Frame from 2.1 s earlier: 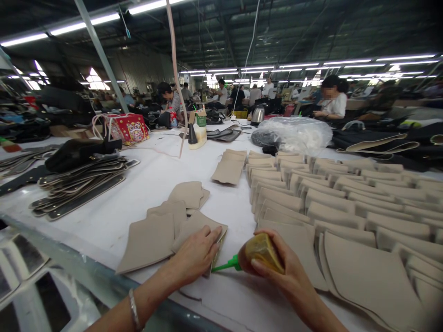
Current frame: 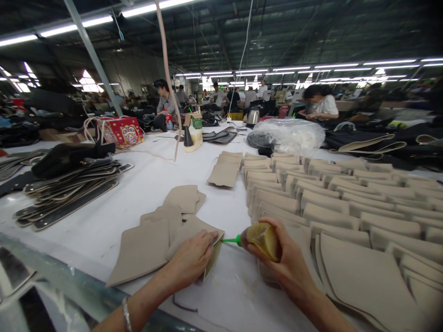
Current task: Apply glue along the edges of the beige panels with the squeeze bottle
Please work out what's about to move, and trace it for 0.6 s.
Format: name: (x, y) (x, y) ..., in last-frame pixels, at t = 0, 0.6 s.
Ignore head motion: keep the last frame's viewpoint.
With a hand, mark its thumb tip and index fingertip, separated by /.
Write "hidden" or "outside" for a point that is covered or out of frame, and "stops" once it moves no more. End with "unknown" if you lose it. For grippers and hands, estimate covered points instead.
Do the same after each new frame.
glue squeeze bottle with green nozzle: (260, 241) (257, 259)
right hand: (250, 243)/(259, 225) (252, 256)/(257, 241)

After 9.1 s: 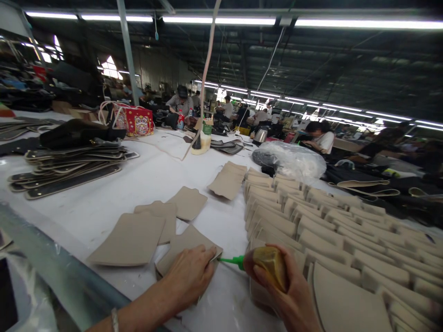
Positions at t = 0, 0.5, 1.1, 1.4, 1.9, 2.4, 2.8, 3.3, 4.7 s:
glue squeeze bottle with green nozzle: (264, 266) (261, 271) (263, 278) (261, 286) (264, 283) (260, 290) (261, 294) (259, 292) (267, 268)
left hand: (210, 262)/(219, 259) (211, 262)/(220, 254) (209, 262)/(218, 250) stops
right hand: (259, 261)/(268, 247) (258, 269)/(264, 251) (258, 276)/(264, 257) (256, 284)/(262, 263) (257, 288)/(262, 266) (258, 292)/(261, 267) (259, 294)/(262, 270) (256, 293)/(258, 271) (260, 270)/(267, 251)

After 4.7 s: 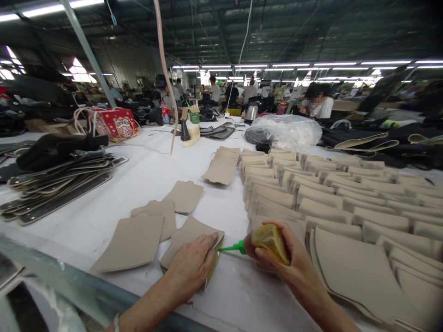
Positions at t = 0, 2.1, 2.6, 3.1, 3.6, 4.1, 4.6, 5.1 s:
glue squeeze bottle with green nozzle: (265, 244) hidden hidden (328, 218) (341, 220) (335, 219) (308, 231) (271, 243)
small stack of beige panels: (192, 243) (214, 190) stops
small stack of beige panels: (184, 196) (185, 199) (173, 201) (186, 222) (203, 249) (198, 235) (190, 244) (193, 243)
left hand: (211, 249)/(220, 236) (207, 191)/(198, 186) (189, 191)/(193, 186) (185, 184)/(188, 184) (198, 285)/(210, 254) (202, 260)/(209, 253) (211, 251)/(217, 229) (212, 246)/(223, 235)

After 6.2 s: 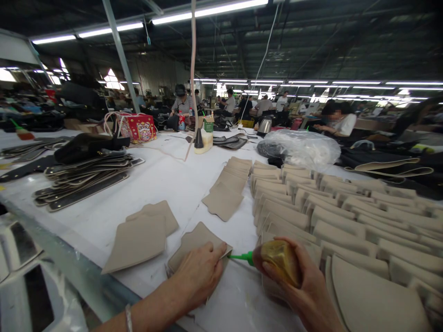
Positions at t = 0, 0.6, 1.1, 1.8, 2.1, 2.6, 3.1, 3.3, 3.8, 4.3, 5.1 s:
glue squeeze bottle with green nozzle: (275, 261) (274, 267) (272, 285) (274, 292) (274, 290) (278, 277) (275, 290) (276, 271) (278, 262) (276, 270) (277, 260)
right hand: (267, 258)/(277, 241) (267, 266)/(274, 249) (265, 284)/(271, 263) (267, 292)/(274, 270) (269, 287)/(275, 265) (272, 278)/(280, 256) (268, 292)/(272, 263) (269, 273)/(277, 250) (270, 264)/(278, 242) (270, 269)/(276, 248) (270, 261)/(279, 241)

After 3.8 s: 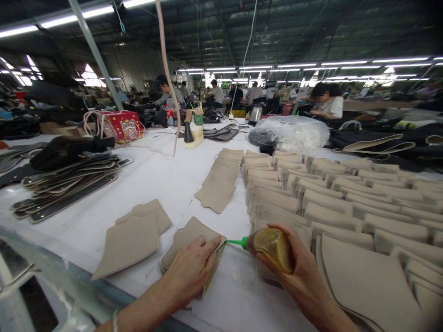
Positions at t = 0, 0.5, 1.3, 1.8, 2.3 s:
glue squeeze bottle with green nozzle: (269, 248) (267, 256) (268, 246) (265, 289) (312, 265)
small stack of beige panels: (192, 247) (192, 248) (192, 248) (193, 249) (199, 255)
left hand: (213, 252)/(222, 239) (212, 251)/(222, 239) (211, 252)/(222, 239) (211, 252)/(219, 237) (196, 239)/(198, 226)
right hand: (261, 251)/(269, 229) (261, 256)/(267, 235) (261, 248)/(269, 228) (258, 288)/(262, 263) (314, 256)/(297, 245)

